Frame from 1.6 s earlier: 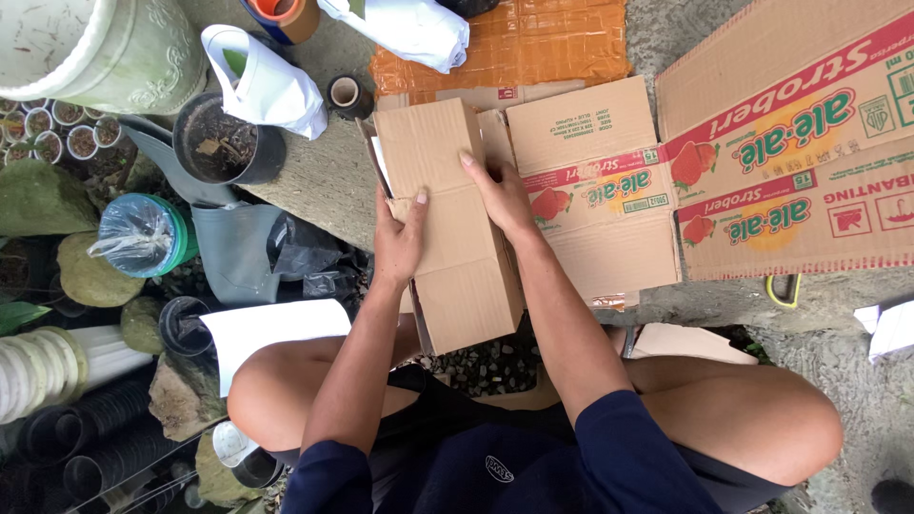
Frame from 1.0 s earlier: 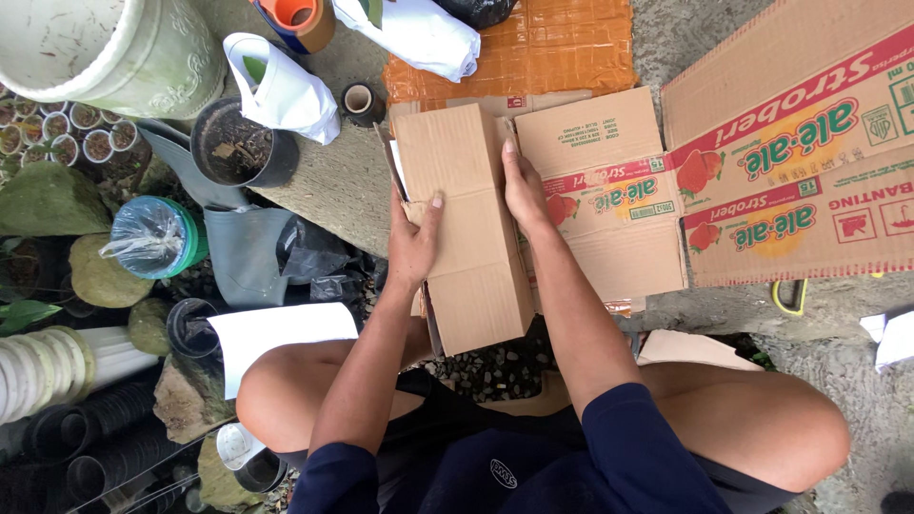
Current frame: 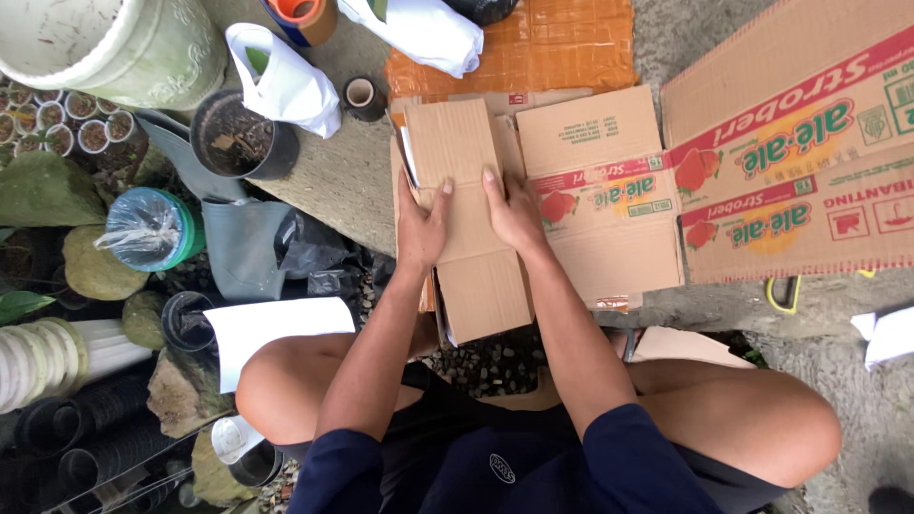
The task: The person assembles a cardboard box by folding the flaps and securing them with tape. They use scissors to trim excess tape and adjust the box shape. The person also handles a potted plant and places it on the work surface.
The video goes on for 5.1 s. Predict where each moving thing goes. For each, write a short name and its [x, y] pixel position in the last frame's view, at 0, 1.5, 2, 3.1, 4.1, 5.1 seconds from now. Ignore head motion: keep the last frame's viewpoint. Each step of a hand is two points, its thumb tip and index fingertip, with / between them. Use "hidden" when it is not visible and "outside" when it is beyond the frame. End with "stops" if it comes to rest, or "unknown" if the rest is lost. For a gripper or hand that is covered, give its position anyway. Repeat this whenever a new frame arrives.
left hand: [448, 186]/[409, 164] [446, 191]/[410, 169] [453, 185]/[417, 164] [450, 180]/[412, 155] [467, 235]/[419, 202] [503, 326]/[491, 290]
right hand: [487, 177]/[500, 174] [481, 147]/[497, 144] [487, 151]/[508, 170] [494, 176]/[497, 170] [477, 171]/[500, 163] [481, 174]/[502, 159]

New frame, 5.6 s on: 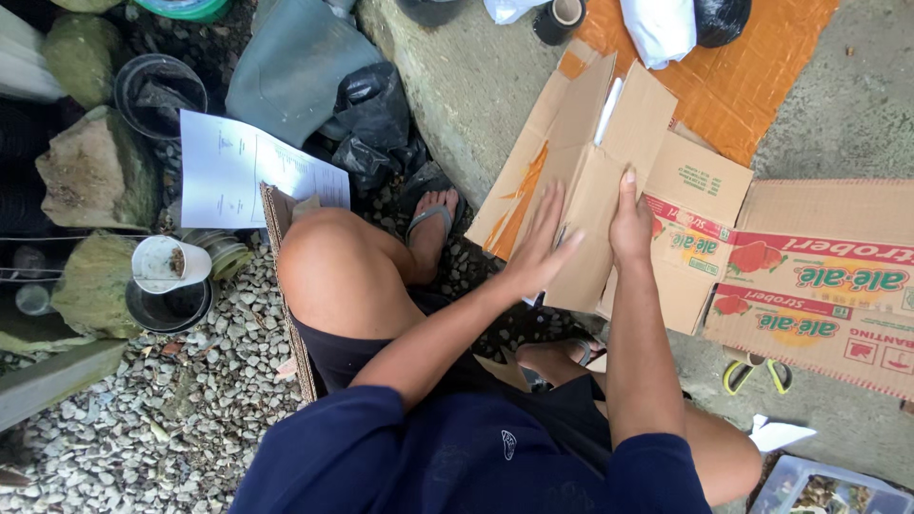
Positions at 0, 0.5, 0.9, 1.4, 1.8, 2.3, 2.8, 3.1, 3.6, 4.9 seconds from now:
partly folded cardboard box with strawberry print: [607, 193] [608, 194] [604, 191] [593, 194] [591, 186] [582, 189] [577, 188] stops
left hand: [583, 240]/[557, 183] [610, 162]/[579, 100] [615, 154]/[579, 92] [606, 149]/[580, 88] [605, 158]/[572, 90] [609, 164]/[573, 80] [602, 163]/[576, 91] [611, 167]/[585, 87] [607, 165]/[575, 85] [602, 233]/[626, 207]
right hand: [631, 175]/[630, 179] [633, 175]/[626, 171] [626, 171]/[621, 171] [618, 175]/[614, 181] [615, 167]/[610, 173] [604, 165]/[605, 162] [611, 170]/[601, 158] [607, 166]/[596, 158] [614, 146]/[594, 150] [633, 130]/[609, 134]

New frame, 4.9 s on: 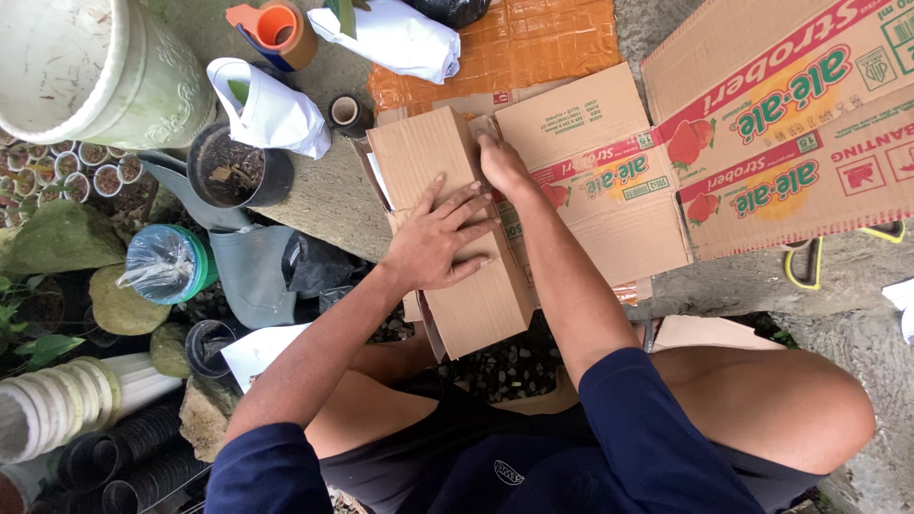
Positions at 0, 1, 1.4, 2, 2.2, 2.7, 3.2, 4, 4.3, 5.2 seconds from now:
partly folded cardboard box with strawberry print: [464, 231] [465, 244] [462, 242] [460, 246] [454, 245] [461, 256] [458, 253] [460, 244] stops
left hand: [487, 263]/[496, 223] [491, 225]/[479, 208] [491, 214]/[462, 204] [496, 218]/[451, 194] [498, 221]/[453, 196] [498, 239]/[465, 220] [496, 239]/[463, 220] [482, 197]/[459, 191] [491, 171]/[460, 163] [496, 180]/[466, 155]
right hand: [484, 134]/[480, 144] [465, 268]/[504, 227] [472, 267]/[500, 235] [483, 274]/[500, 243] [492, 278]/[498, 247] [524, 247]/[521, 229] [503, 222]/[515, 177] [484, 261]/[501, 228] stops

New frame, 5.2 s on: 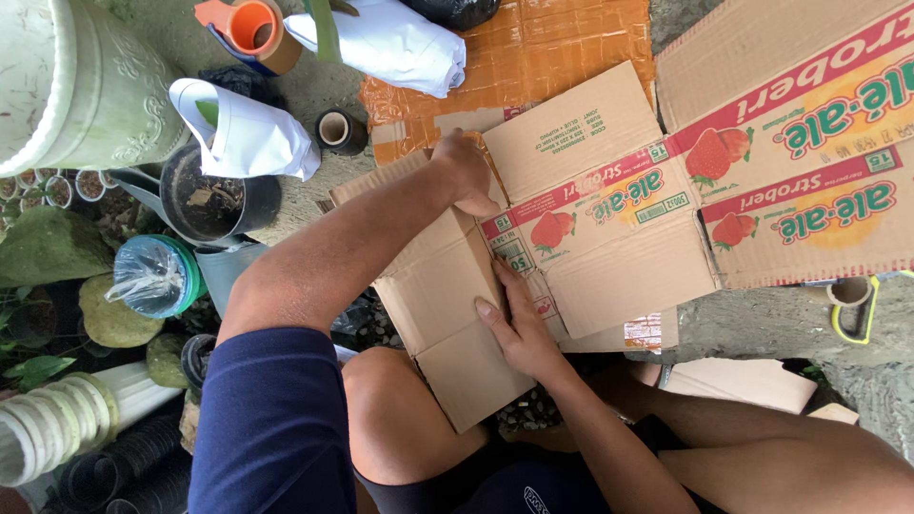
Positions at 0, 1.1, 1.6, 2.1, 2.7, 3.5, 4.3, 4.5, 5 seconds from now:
left hand: [494, 209]/[462, 180] [458, 194]/[429, 140] [453, 181]/[427, 133] [456, 175]/[428, 128] [455, 175]/[444, 152] [461, 177]/[445, 159] [481, 209]/[445, 207] [479, 205]/[443, 205] [489, 227]/[446, 219]
right hand: [482, 303]/[497, 262] [465, 249]/[487, 204] [465, 217]/[464, 180] [504, 181]/[478, 173] [483, 185]/[483, 175] [458, 236]/[476, 214] [492, 348]/[506, 275] [498, 346]/[509, 281] [499, 336]/[513, 282]

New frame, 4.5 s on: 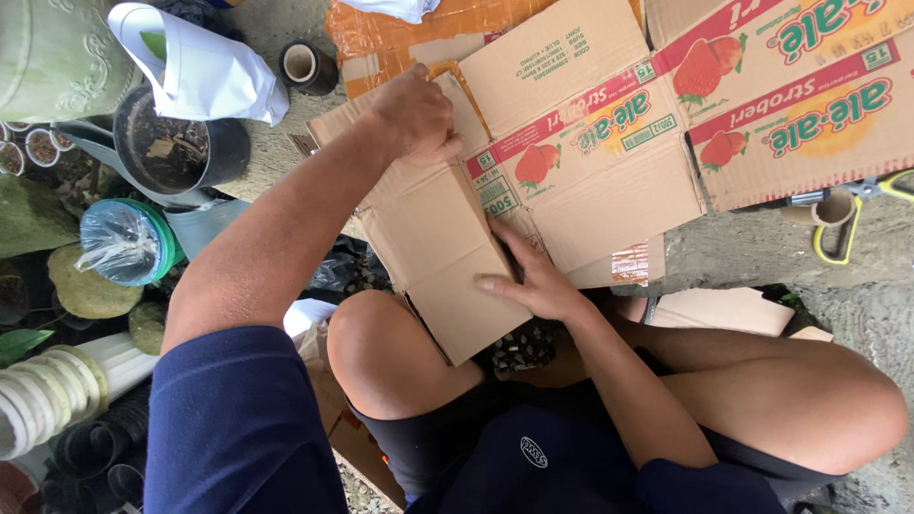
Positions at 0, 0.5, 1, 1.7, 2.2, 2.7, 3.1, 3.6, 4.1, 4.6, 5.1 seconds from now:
yellow-handled scissors: [860, 191] [860, 191] [860, 191] [860, 191] [860, 191] [888, 206] outside [487, 116] [440, 104] [479, 166] [509, 223]
left hand: [455, 140]/[417, 144] [467, 163]/[420, 158] [477, 155]/[429, 152] [470, 181]/[452, 158] [467, 184]/[451, 166] [465, 183]/[449, 166] [463, 169]/[449, 161] [454, 169]/[440, 134] [463, 175]/[434, 119] [459, 175]/[423, 117] [457, 172]/[422, 116]
right hand: [482, 285]/[490, 220] [482, 276]/[496, 221] [486, 262]/[499, 223] [508, 313]/[523, 259] [850, 268]/[859, 257] [863, 241]/[865, 257] outside [503, 145]/[493, 123] [464, 125]/[461, 118] [502, 194]/[502, 187] [532, 245]/[529, 235]

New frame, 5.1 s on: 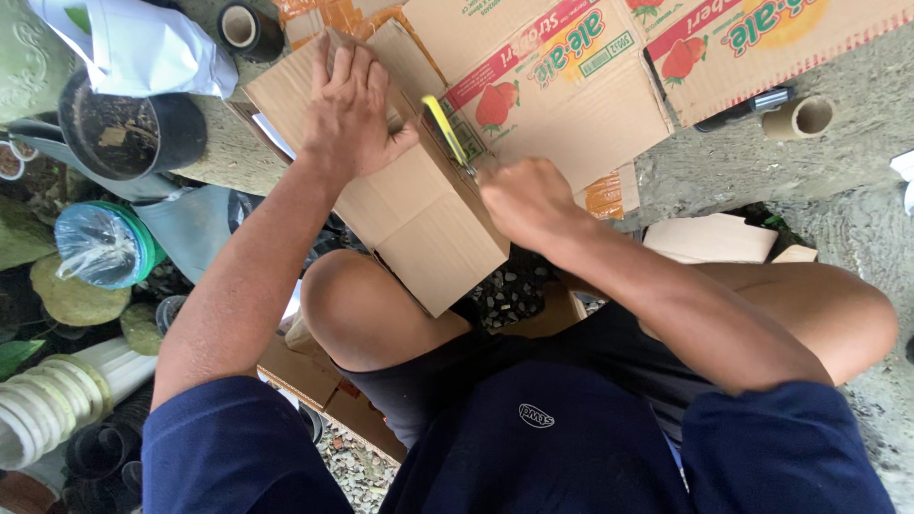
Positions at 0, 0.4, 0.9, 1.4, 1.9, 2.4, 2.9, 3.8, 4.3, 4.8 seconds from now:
yellow-handled scissors: [470, 170] [510, 227] [519, 214] [479, 185] [526, 253] [537, 237] [590, 239] [913, 30] stops
left hand: [414, 125]/[368, 69] [412, 122]/[368, 73] [408, 124]/[363, 75] [410, 127]/[364, 69] [407, 122]/[363, 75] [403, 120]/[360, 74] [403, 119]/[389, 117] [439, 137]/[421, 140] [453, 141]/[424, 148] [452, 144]/[427, 151]
right hand: [501, 191]/[497, 181] [541, 257]/[530, 233] [551, 240]/[535, 214] [521, 212]/[503, 187] [562, 283]/[543, 255] [571, 267]/[557, 246] [637, 280]/[625, 256] unknown

